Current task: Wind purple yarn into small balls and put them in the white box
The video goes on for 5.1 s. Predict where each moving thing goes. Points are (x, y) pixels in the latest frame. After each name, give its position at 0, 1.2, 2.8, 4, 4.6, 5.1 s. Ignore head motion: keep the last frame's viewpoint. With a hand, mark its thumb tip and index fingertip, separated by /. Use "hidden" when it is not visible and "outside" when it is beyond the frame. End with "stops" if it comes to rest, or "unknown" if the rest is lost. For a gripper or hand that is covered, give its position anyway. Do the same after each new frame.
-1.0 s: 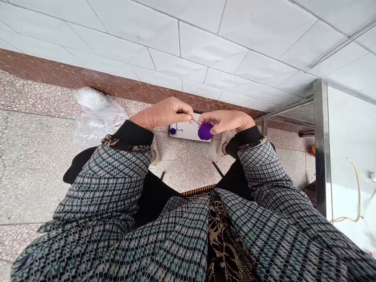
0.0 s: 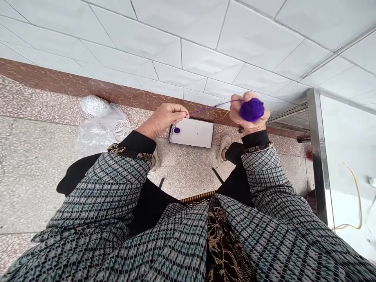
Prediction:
large purple yarn ball: (252, 110) (202, 123) (237, 109) (230, 87) (230, 99) (218, 87)
left hand: (186, 115)/(185, 118) (195, 127)/(192, 132) (197, 116)/(189, 122) (194, 110)/(196, 118) (188, 119)/(192, 112) (197, 125)/(197, 129)
right hand: (257, 111)/(234, 100) (201, 129)/(198, 119) (239, 116)/(223, 103) (234, 88)/(219, 91) (229, 105)/(222, 91) (211, 87)/(214, 91)

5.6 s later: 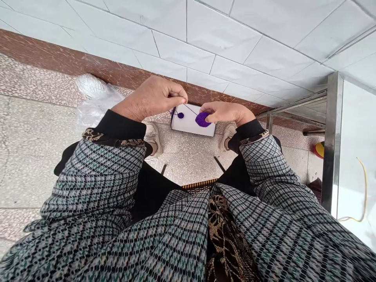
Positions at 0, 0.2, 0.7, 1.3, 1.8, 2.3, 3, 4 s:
large purple yarn ball: (203, 119) (210, 88) (233, 66) (233, 80) (262, 49) (243, 71) (203, 119) (202, 102)
left hand: (181, 100)/(184, 104) (189, 93)/(193, 99) (189, 101)/(190, 107) (194, 105)/(189, 109) (188, 92)/(189, 96) unknown
right hand: (205, 125)/(203, 120) (210, 91)/(204, 80) (227, 74)/(221, 71) (233, 91)/(212, 79) (261, 59)/(249, 53) (241, 78)/(234, 65) (204, 124)/(197, 111) (200, 104)/(202, 93)

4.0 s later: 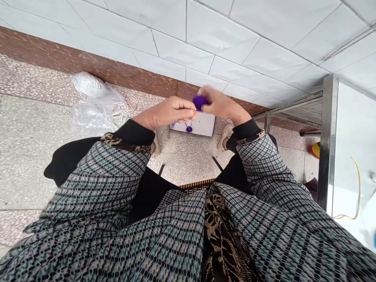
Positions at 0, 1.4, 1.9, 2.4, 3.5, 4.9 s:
large purple yarn ball: (201, 102) (226, 123) (294, 57) (204, 88) (208, 107) (267, 56)
left hand: (195, 117)/(191, 122) (176, 106)/(176, 110) (167, 104)/(169, 109) (194, 101)/(200, 90) (200, 100)/(195, 104) (209, 104)/(202, 106)
right hand: (199, 104)/(200, 93) (234, 128)/(213, 117) (288, 75)/(291, 44) (208, 93)/(189, 91) (206, 114)/(202, 94) (274, 63)/(246, 52)

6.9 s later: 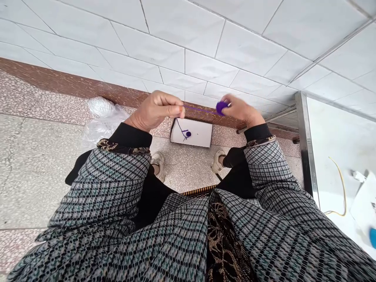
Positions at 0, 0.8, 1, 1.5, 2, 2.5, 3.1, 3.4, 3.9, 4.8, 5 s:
large purple yarn ball: (222, 108) (205, 126) (232, 77) (219, 114) (235, 82) (209, 124) (213, 96) (205, 128) (206, 124) (209, 111) (210, 102)
left hand: (187, 108)/(180, 116) (196, 115)/(190, 120) (200, 122)/(193, 125) (194, 107)/(193, 109) (200, 108)/(198, 114) (189, 106)/(189, 111) (203, 124)/(202, 129) (197, 118)/(194, 123) (201, 123)/(198, 128) (193, 119)/(204, 101) (199, 111)/(204, 108)
right hand: (218, 110)/(221, 104) (204, 122)/(201, 110) (224, 86)/(221, 81) (223, 113)/(209, 102) (228, 81)/(221, 81) (212, 129)/(205, 119) (209, 100)/(213, 88) (207, 129)/(201, 120) (207, 127)/(203, 116) (211, 115)/(200, 110) (209, 101)/(204, 98)

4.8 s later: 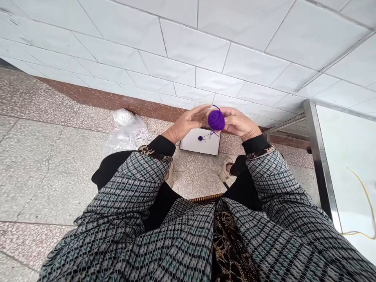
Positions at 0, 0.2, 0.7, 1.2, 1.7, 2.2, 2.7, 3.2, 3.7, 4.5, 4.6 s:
large purple yarn ball: (216, 120) (217, 111) (211, 118) (211, 128) (213, 120) (218, 105) (218, 119) (213, 121) (219, 102) (224, 106) (221, 98)
left hand: (202, 127)/(212, 111) (207, 119)/(212, 117) (205, 128)/(202, 133) (197, 117)/(195, 122) (206, 125)/(205, 131) (205, 126)/(205, 131) (205, 121)/(200, 127) (202, 123)/(202, 128) (205, 130)/(206, 135) (197, 121)/(198, 124) (201, 125)/(202, 129)
right hand: (218, 123)/(208, 118) (217, 110)/(212, 108) (210, 123)/(208, 115) (212, 133)/(205, 122) (211, 124)/(211, 117) (212, 110)/(217, 103) (221, 123)/(214, 112) (210, 124)/(214, 115) (213, 107)/(217, 101) (224, 106)/(218, 100) (218, 100)/(219, 96)

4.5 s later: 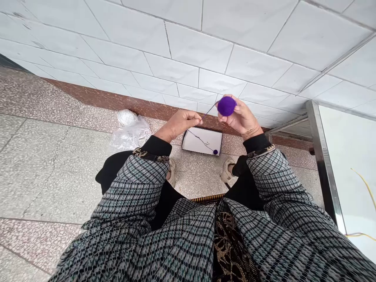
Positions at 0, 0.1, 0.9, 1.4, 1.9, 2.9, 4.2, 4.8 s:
large purple yarn ball: (227, 106) (224, 97) (213, 118) (232, 95) (226, 108) (230, 115) (227, 97) (214, 122)
left hand: (200, 121)/(201, 124) (204, 124)/(205, 128) (207, 122)/(204, 126) (209, 110)/(209, 111) (211, 128)/(209, 131) (210, 116)/(208, 117) (212, 124)/(212, 129) (208, 116)/(209, 122)
right hand: (227, 105)/(220, 99) (221, 100)/(222, 96) (209, 123)/(209, 115) (233, 92)/(227, 92) (223, 112)/(226, 104) (234, 114)/(221, 107) (223, 95)/(226, 97) (214, 121)/(209, 122)

